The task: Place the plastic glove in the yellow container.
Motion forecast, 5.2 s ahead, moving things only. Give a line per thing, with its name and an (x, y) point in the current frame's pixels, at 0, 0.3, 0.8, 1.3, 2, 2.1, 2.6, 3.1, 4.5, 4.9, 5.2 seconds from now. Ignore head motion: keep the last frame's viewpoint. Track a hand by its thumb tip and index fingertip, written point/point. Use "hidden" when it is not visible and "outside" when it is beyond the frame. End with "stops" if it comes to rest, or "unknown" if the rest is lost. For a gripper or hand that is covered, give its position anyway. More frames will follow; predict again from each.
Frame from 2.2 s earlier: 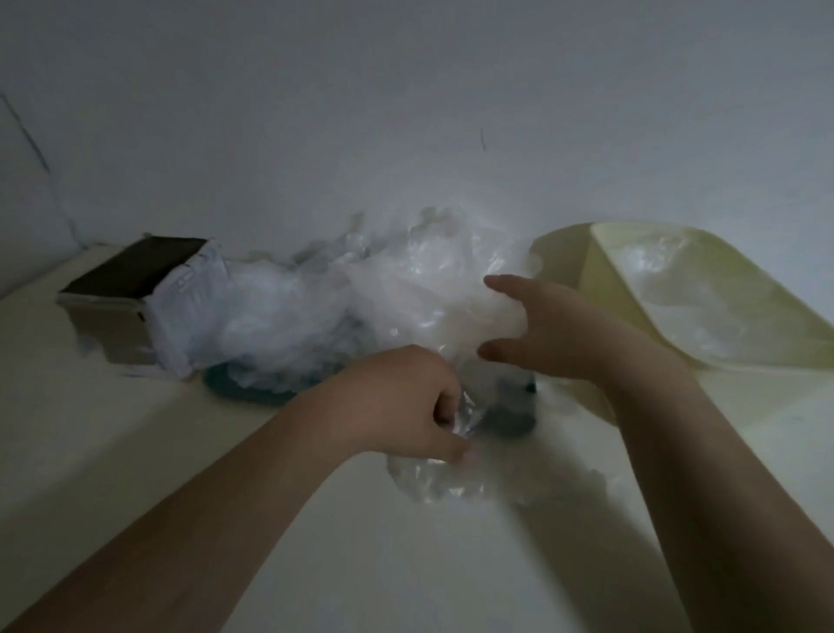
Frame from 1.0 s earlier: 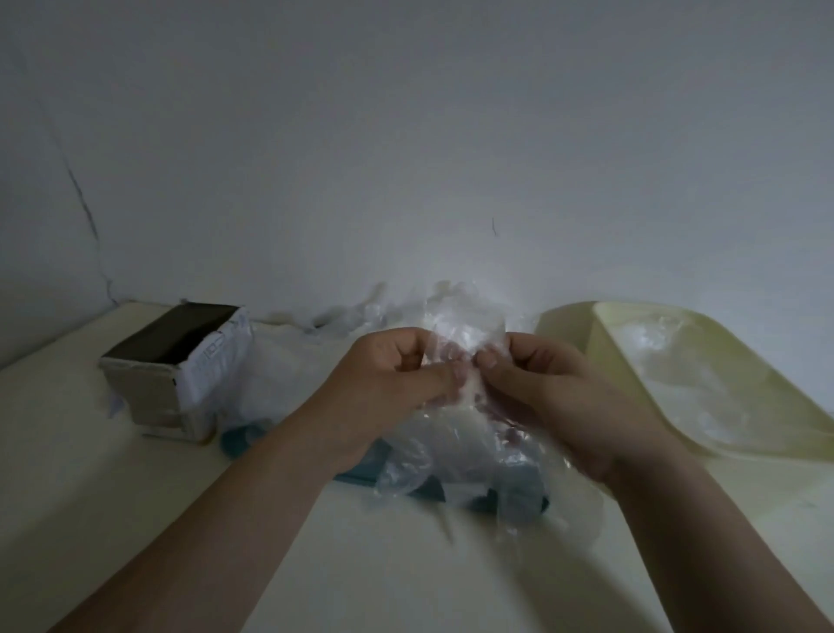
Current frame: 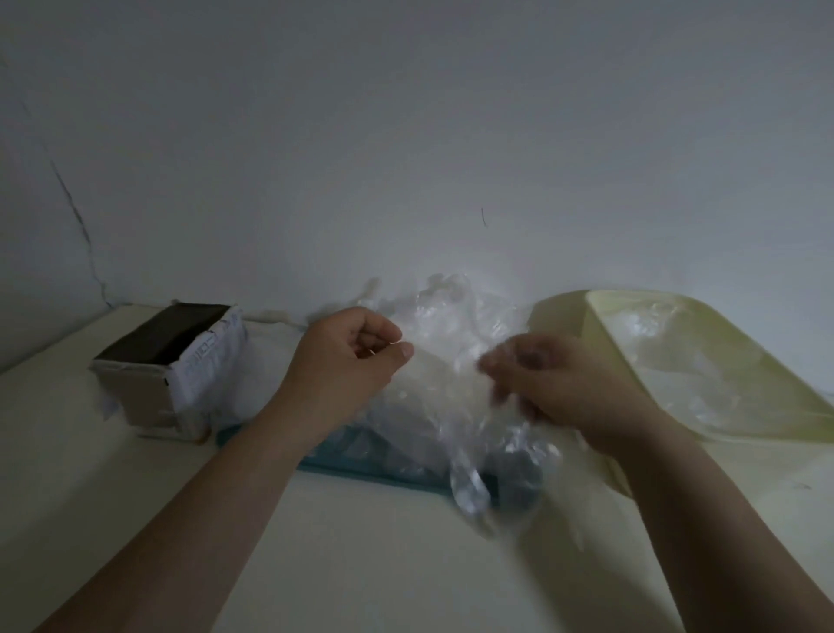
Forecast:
clear plastic glove: (469, 431) (492, 471) (494, 436) (436, 407) (480, 498) (487, 493) (484, 458) (552, 453) (672, 336) (737, 394) (706, 380)
clear plastic glove: hidden hidden hidden hidden hidden hidden (316, 473) (303, 544) stops
left hand: (404, 346)/(397, 342) (446, 380)/(441, 341) (443, 309)/(440, 321) (430, 319)/(432, 333) (414, 358)/(415, 391) (431, 374)/(418, 397) (300, 356)/(299, 341) (481, 366)/(484, 363) (543, 205)/(540, 209) (663, 288)/(661, 271) (656, 310)/(654, 295)
right hand: (487, 354)/(484, 374) (478, 404)/(479, 419) (498, 385)/(493, 395) (450, 375)/(452, 386) (493, 381)/(495, 402) (494, 381)/(496, 401) (524, 381)/(529, 395) (559, 336)/(556, 346) (694, 300)/(695, 308) (721, 277)/(723, 252) (738, 329)/(715, 299)

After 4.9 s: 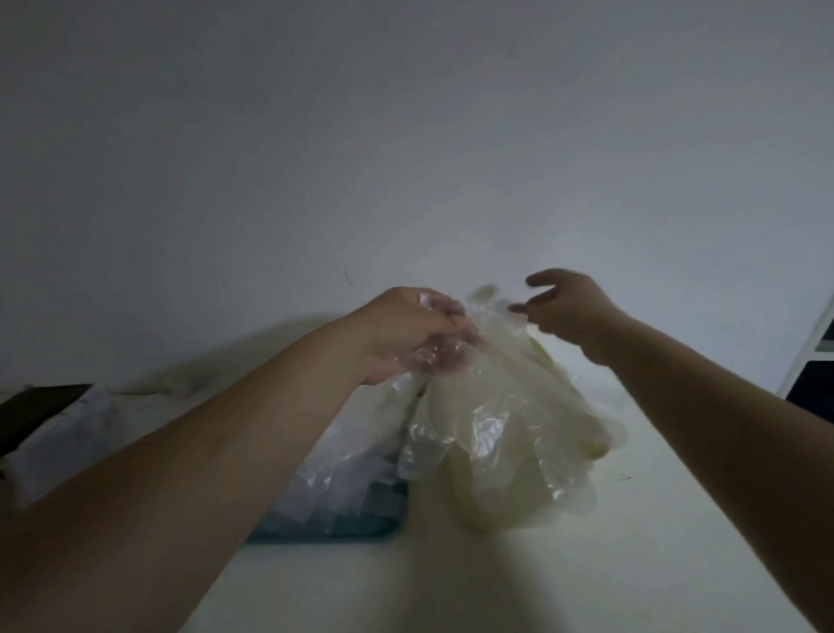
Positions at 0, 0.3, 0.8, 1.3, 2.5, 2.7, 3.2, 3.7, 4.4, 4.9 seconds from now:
clear plastic glove: (502, 411) (518, 399) (490, 401) (496, 417) hidden hidden hidden hidden hidden hidden
clear plastic glove: (139, 624) (139, 624) (139, 624) (139, 624) (261, 472) (259, 478) (243, 540) (245, 439) (315, 440) (357, 478)
left hand: (464, 329)/(463, 315) (488, 343)/(485, 331) (427, 335)/(428, 317) (289, 509)/(284, 499) (252, 447)/(265, 437) (201, 380)/(245, 399) (278, 526)/(274, 506) (240, 424)/(268, 407) (233, 418)/(237, 423) (311, 415)/(316, 420)
right hand: (524, 313)/(528, 292) (517, 357)/(511, 333) (455, 442)/(451, 419) (325, 453)/(298, 434) (310, 414)/(311, 429) (301, 414)/(316, 430) (303, 411)/(313, 401) (300, 363)/(277, 393) (356, 376)/(361, 389) (343, 452)/(338, 461)

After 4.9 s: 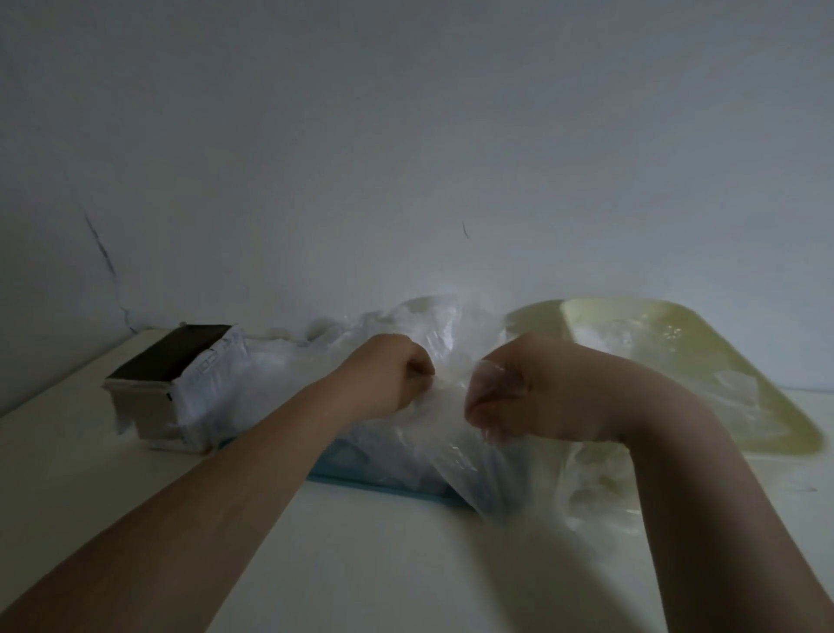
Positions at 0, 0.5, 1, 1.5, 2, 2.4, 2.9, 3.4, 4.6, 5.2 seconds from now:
clear plastic glove: (489, 444) (394, 372) (395, 406) (396, 413) (342, 387) (400, 443) (592, 384) (671, 388) (702, 367) hidden
clear plastic glove: hidden hidden hidden hidden hidden hidden hidden hidden (449, 407) (413, 379)
left hand: (428, 373)/(432, 379) (378, 370)/(375, 370) (367, 312)/(393, 353) (368, 341)/(367, 350) (302, 318)/(290, 324) (389, 409)/(390, 402) (553, 334)/(555, 337) (645, 279)/(641, 279) (437, 404)/(435, 382) (375, 324)/(385, 332)
right hand: (482, 415)/(477, 423) (431, 362)/(430, 365) (420, 365)/(428, 372) (428, 366)/(453, 380) (459, 355)/(462, 366) (454, 307)/(449, 311) (664, 280)/(672, 299) (687, 260)/(677, 253) (528, 354)/(493, 342) (407, 405)/(442, 312)

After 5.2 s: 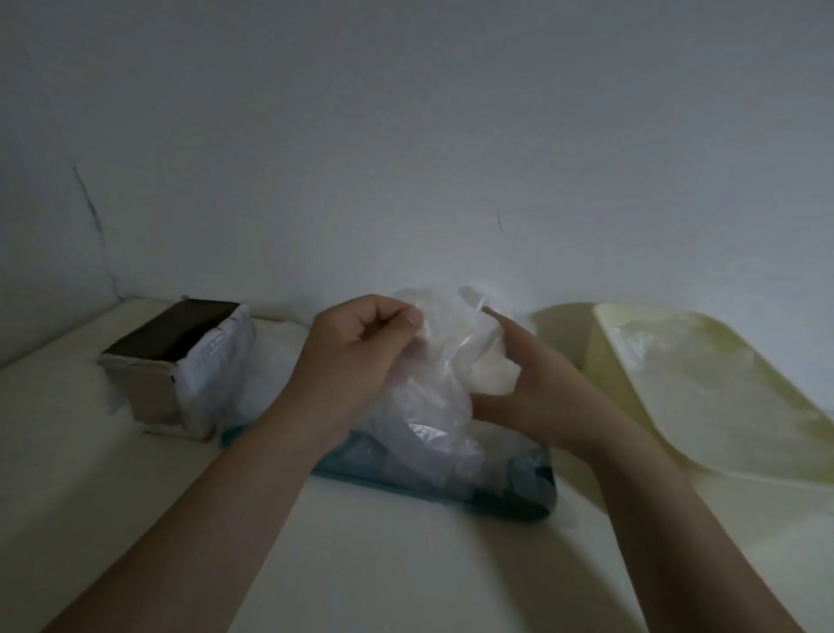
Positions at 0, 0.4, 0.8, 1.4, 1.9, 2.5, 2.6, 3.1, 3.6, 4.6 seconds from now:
clear plastic glove: (443, 378) (445, 413) (451, 438) (435, 386) (485, 386) (500, 455) (508, 447) (447, 405) (469, 441) (633, 352)
left hand: (412, 317)/(422, 326) (432, 346)/(452, 359) (459, 344)/(445, 400) (419, 369)/(433, 360) (427, 377)/(430, 388) (439, 389)/(454, 358) (450, 379)/(451, 369) (414, 349)/(422, 357) (376, 300)/(417, 337) (522, 268)/(527, 284)
right hand: (444, 408)/(476, 309) (477, 375)/(471, 367) (469, 379)/(468, 372) (513, 300)/(490, 321) (542, 327)/(529, 324) (499, 397)/(506, 413) (503, 428)/(519, 443) (477, 377)/(471, 373) (473, 371)/(474, 376) (714, 290)/(730, 318)

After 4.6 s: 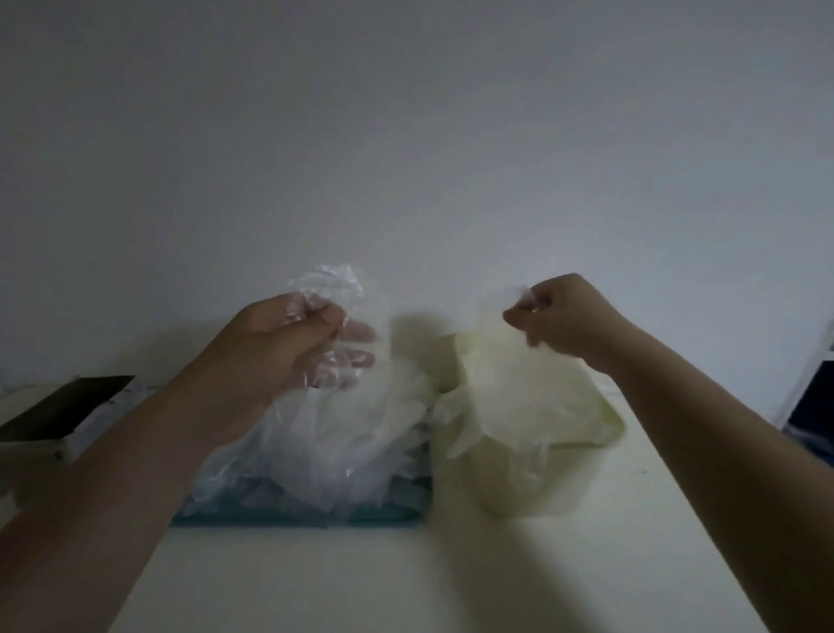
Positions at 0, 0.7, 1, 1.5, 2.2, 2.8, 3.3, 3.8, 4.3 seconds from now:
clear plastic glove: (424, 365) (529, 365) (513, 376) (521, 405) (521, 405) hidden hidden hidden hidden
clear plastic glove: hidden hidden hidden (366, 430) (316, 422) (321, 416) (271, 410) (316, 450) (328, 426)
left hand: (340, 315)/(348, 327) (489, 346)/(496, 334) (481, 324)/(473, 306) (361, 423)/(357, 393) (308, 382)/(314, 395) (261, 348)/(313, 378) (220, 354)/(221, 358) (304, 391)/(309, 397) (255, 393)/(248, 410)
right hand: (511, 313)/(525, 331) (581, 282)/(569, 271) (475, 385)/(476, 354) (475, 392)/(483, 390) (322, 407)/(348, 320) (341, 383)/(350, 398) (364, 370)/(376, 355) (331, 391)/(332, 408) (358, 362)/(360, 381)

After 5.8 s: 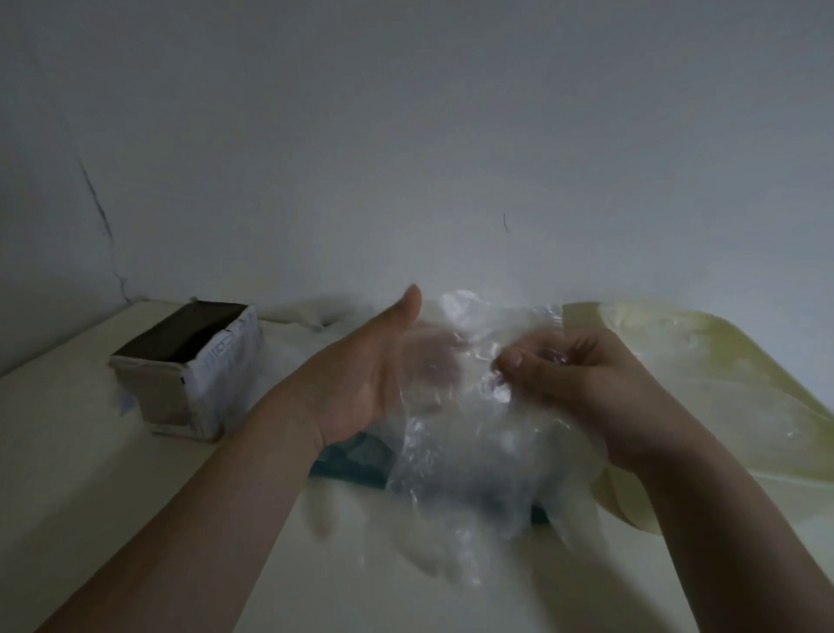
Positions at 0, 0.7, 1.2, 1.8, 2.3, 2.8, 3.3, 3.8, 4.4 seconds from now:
clear plastic glove: (476, 424) (479, 347) (677, 346) (763, 360) (688, 417) (720, 404) (720, 404) hidden hidden
clear plastic glove: hidden hidden hidden hidden hidden (475, 405) (454, 407) (456, 367) (417, 353)
left hand: (429, 284)/(466, 339) (338, 263)/(356, 274) (562, 239)/(586, 279) (686, 309)/(690, 297) (605, 264)/(614, 257) (449, 390)/(455, 380) (435, 352)/(447, 351) (423, 306)/(439, 329) (355, 287)/(364, 290)
right hand: (507, 359)/(499, 373) (592, 288)/(581, 305) (744, 302)/(750, 318) outside (621, 380)/(604, 361) (647, 306)/(620, 296) (495, 304)/(491, 293) (486, 328)/(489, 354) (504, 320)/(508, 332)

